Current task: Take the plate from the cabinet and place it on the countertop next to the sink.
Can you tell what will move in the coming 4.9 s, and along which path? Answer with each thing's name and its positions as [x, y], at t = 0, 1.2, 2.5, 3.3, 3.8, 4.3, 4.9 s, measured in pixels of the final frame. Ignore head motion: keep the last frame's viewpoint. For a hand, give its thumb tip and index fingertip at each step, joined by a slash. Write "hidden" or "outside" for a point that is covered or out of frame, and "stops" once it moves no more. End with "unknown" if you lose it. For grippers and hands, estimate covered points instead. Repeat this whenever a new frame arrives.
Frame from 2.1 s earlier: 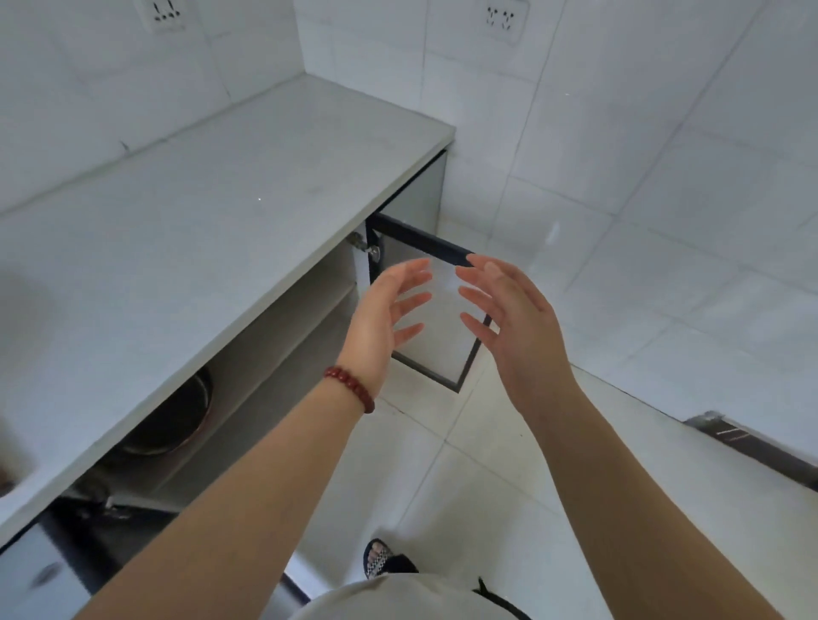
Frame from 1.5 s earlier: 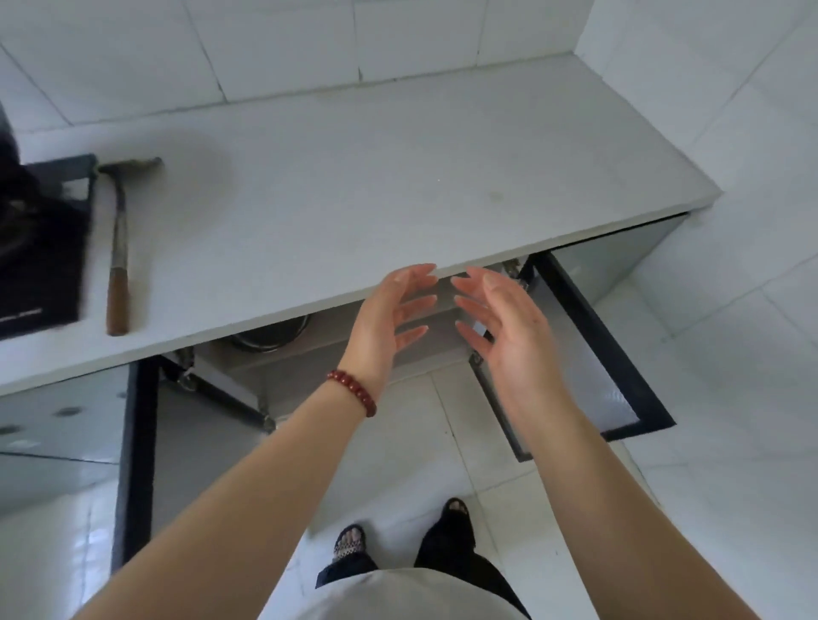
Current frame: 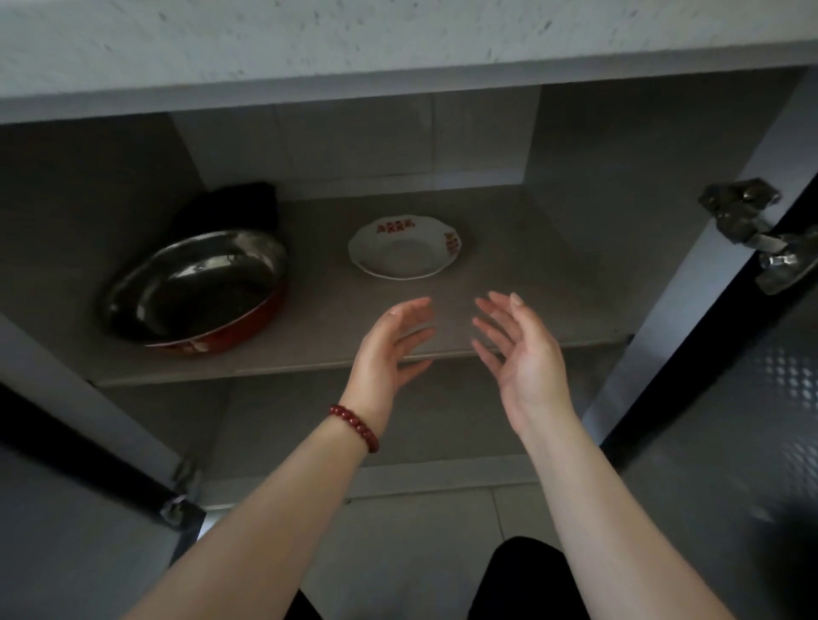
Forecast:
white plate with red floral pattern: [404, 247] [404, 247] [409, 274] [420, 302] [420, 303] [426, 314] [426, 360]
left hand: [398, 309]/[431, 299] [319, 250]/[362, 254] [316, 284]/[363, 288] [316, 310]/[367, 318] [321, 263]/[353, 286] [318, 257]/[350, 283] [269, 250]/[320, 303]
right hand: [508, 298]/[486, 293] [466, 260]/[446, 258] [500, 292]/[470, 291] [524, 314]/[488, 311] [502, 281]/[477, 282] [516, 277]/[495, 281] [560, 278]/[531, 297]

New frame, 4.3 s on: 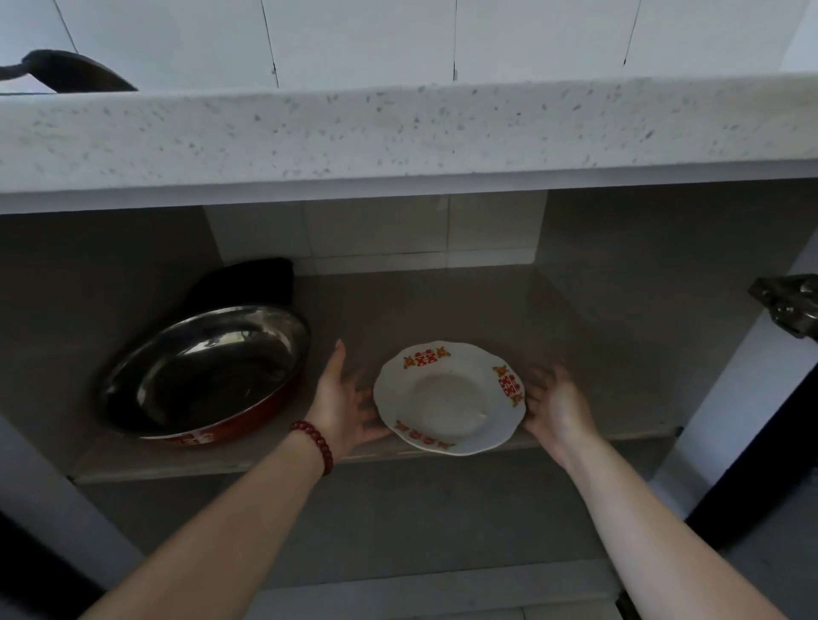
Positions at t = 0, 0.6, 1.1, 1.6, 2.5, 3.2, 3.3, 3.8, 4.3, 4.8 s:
white plate with red floral pattern: [450, 398] [472, 431] hidden hidden hidden hidden hidden hidden hidden hidden
left hand: [346, 340]/[373, 364] [309, 340]/[353, 394] unknown
right hand: [550, 361]/[525, 364] [622, 374]/[583, 390] unknown

